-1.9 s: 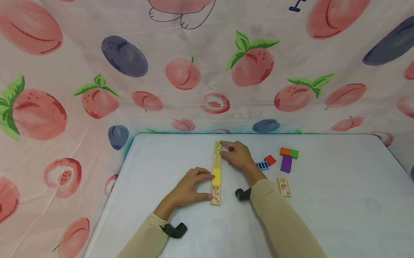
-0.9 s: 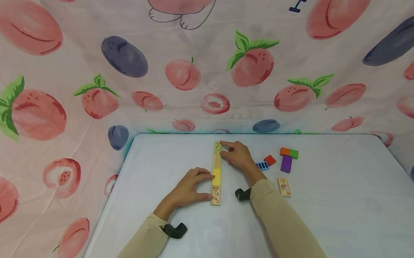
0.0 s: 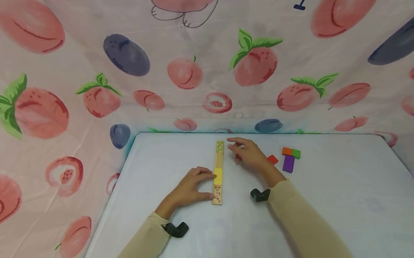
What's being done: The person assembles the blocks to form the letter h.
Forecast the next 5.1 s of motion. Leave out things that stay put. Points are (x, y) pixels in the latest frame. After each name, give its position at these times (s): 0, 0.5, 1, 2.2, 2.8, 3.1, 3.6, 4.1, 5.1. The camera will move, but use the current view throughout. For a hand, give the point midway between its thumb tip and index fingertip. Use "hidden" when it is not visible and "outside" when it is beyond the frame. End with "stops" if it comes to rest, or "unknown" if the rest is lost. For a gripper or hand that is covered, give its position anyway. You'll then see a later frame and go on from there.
wooden block with pink picture: (286, 187) (286, 187) (286, 187) (286, 187) (286, 187) (282, 186) (275, 186) (259, 185) (242, 176)
right hand: (228, 144) (249, 154) (275, 179) (284, 187) (285, 186) (278, 181) (272, 185) (258, 184) (244, 178)

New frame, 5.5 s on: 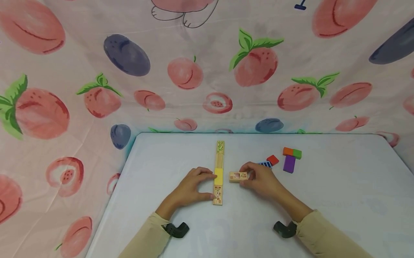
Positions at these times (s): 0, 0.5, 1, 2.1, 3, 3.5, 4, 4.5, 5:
wooden block with pink picture: (239, 176) (239, 175) (240, 175) (243, 173) (257, 184) (262, 187) (262, 193) stops
right hand: (241, 177) (241, 176) (242, 178) (242, 167) (253, 179) (260, 184) (261, 190) (261, 191) (263, 197)

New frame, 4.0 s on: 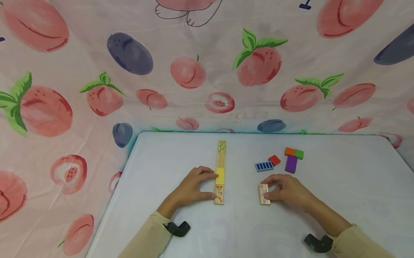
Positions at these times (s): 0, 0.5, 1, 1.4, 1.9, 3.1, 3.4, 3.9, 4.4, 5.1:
right hand: (263, 190) (262, 191) (265, 198) (265, 197) (265, 197) (265, 189) (267, 173) (266, 165) (266, 167) (266, 169)

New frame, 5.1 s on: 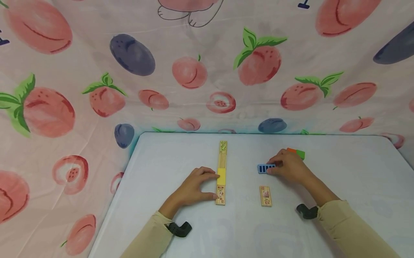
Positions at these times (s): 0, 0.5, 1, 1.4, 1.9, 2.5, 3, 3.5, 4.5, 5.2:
blue striped block: (267, 168) (268, 166) (268, 167) (268, 167) (265, 171) (265, 174) stops

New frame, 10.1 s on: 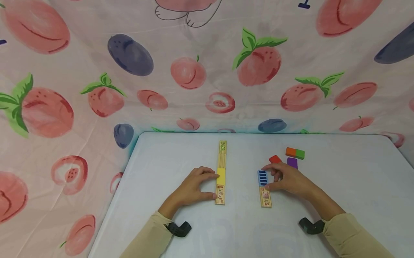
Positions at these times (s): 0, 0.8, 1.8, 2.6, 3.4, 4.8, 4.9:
purple block: (292, 163) (292, 163) (293, 166) (292, 167) (292, 167) (279, 168) (276, 167)
right hand: (264, 179) (264, 177) (290, 159) (293, 164) (292, 164) (279, 162) (276, 161)

